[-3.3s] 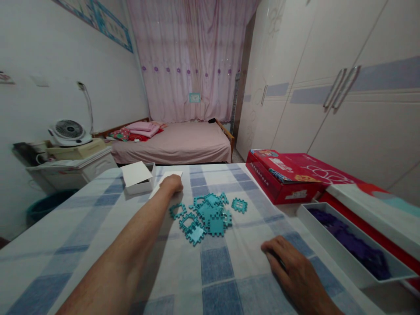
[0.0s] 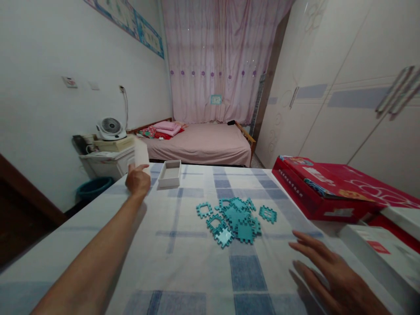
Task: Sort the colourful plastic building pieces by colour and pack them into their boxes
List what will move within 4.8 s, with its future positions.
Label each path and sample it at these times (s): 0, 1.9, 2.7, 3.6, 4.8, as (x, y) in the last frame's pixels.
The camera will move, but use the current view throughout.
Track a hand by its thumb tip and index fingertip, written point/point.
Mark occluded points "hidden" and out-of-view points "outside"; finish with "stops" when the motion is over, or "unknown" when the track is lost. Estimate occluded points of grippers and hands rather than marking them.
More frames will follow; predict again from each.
white card with blue print: (141, 155) (181, 191) (183, 201) stops
small white open box: (170, 174) (368, 288) (381, 297) stops
large handful of teal building pieces: (238, 220) (238, 220) (238, 220) (231, 228) (366, 281)
left hand: (146, 173)/(149, 165) (183, 205)/(181, 195) (214, 217)/(209, 197) (230, 240)/(233, 215) (225, 230)/(226, 222)
right hand: (305, 267)/(292, 247) outside/(366, 286) (230, 214)/(241, 195) (229, 223)/(230, 206) (358, 247)/(345, 248)

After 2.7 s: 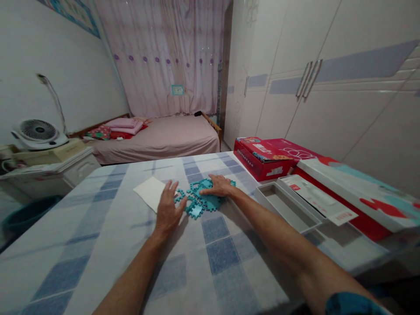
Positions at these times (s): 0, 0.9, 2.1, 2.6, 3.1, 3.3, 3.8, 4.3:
large handful of teal building pieces: (204, 198) (200, 203) (283, 207) (287, 212) stops
small bunch of teal building pieces: hidden (220, 216) (220, 216) (218, 211) (217, 202) (213, 196) (225, 192) (278, 201)
teal square frame pieces: hidden hidden (191, 211) (191, 207) (193, 211) (192, 210) (191, 207) (187, 202)
left hand: (185, 198)/(178, 183) (200, 211)/(201, 192) (195, 205)/(196, 200) (198, 210)/(198, 201) (201, 217)/(202, 203) (200, 216)/(201, 204) (199, 210)/(199, 204) (193, 203)/(194, 199)
right hand: (199, 193)/(209, 176) (199, 200)/(199, 187) (279, 188)/(274, 192) (212, 231)/(216, 198) (217, 204)/(217, 200) (215, 192)/(215, 191) (227, 193)/(224, 180) (279, 194)/(275, 182)

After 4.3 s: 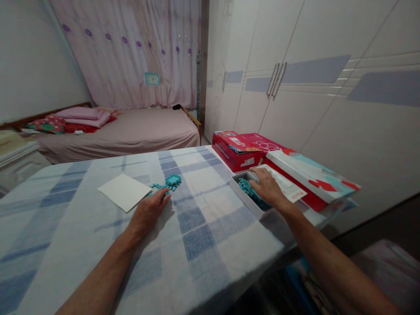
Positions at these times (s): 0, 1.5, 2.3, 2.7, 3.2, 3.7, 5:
small bunch of teal building pieces: (173, 181) (171, 180) (173, 177) (167, 177) (183, 170) (257, 179) hidden
left hand: (169, 197)/(170, 193) (149, 190)/(151, 186) (152, 190)/(152, 187) (152, 190)/(153, 187) (153, 190)/(153, 187) (154, 192)/(154, 188) (156, 192)/(155, 188)
right hand: (250, 181)/(247, 171) (175, 184)/(171, 175) (173, 176)/(177, 169) (168, 182)/(168, 175) (183, 164)/(183, 163) (254, 175)/(253, 176) (251, 166)/(250, 170)

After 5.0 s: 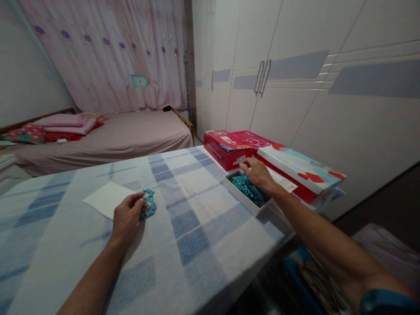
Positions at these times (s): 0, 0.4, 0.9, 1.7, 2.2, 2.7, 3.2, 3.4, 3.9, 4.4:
teal square frame pieces: (148, 203) (149, 203) (149, 203) (150, 203) (150, 203) (150, 204) (177, 205) (214, 187) (253, 191) hidden
single teal building piece: hidden hidden hidden hidden hidden hidden (143, 197) (146, 195) (150, 194) (200, 185)
left hand: (147, 198)/(146, 194) (147, 199)/(147, 194) (148, 198)/(147, 194) (149, 199)/(148, 194) (149, 199)/(148, 195) (151, 197)/(148, 194) (172, 196)/(170, 192) (172, 198)/(170, 191) (153, 196)/(149, 190) (204, 188)/(195, 174)
right hand: (243, 164)/(242, 168) (247, 193)/(244, 191) (249, 183)/(250, 186) (244, 182)/(246, 187) (256, 174)/(256, 179) (245, 177)/(244, 178) (179, 207)/(177, 200) (221, 185)/(213, 180) (255, 189)/(249, 182) (241, 203)/(236, 185)

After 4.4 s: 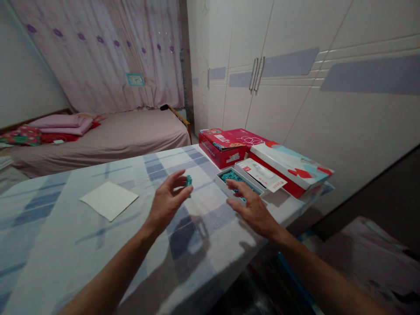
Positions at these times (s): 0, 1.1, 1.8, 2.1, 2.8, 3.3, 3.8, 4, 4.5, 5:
white card with blue print: (110, 199) (106, 199) (194, 193) (228, 183) (234, 179) (235, 181) (234, 182) (238, 185) (243, 184) (245, 184)
small white open box: (238, 184) (238, 184) (238, 184) (238, 184) (238, 184) (238, 184) (238, 184) (240, 195) (244, 195) (246, 195)
left hand: (192, 186)/(185, 172) (133, 197)/(114, 201) (185, 210)/(193, 194) (227, 225)/(233, 201) (202, 215)/(208, 202) (201, 217)/(208, 208) (231, 199)/(226, 185) (239, 191)/(228, 176) (242, 191)/(225, 176) (244, 189)/(234, 174)
right hand: (229, 199)/(225, 182) (247, 194)/(244, 188) (203, 199)/(208, 178) (230, 181)/(226, 166) (232, 196)/(234, 175) (231, 196)/(233, 177) (233, 186)/(232, 176) (249, 176)/(247, 167) (270, 176)/(268, 168) (267, 176)/(262, 174)

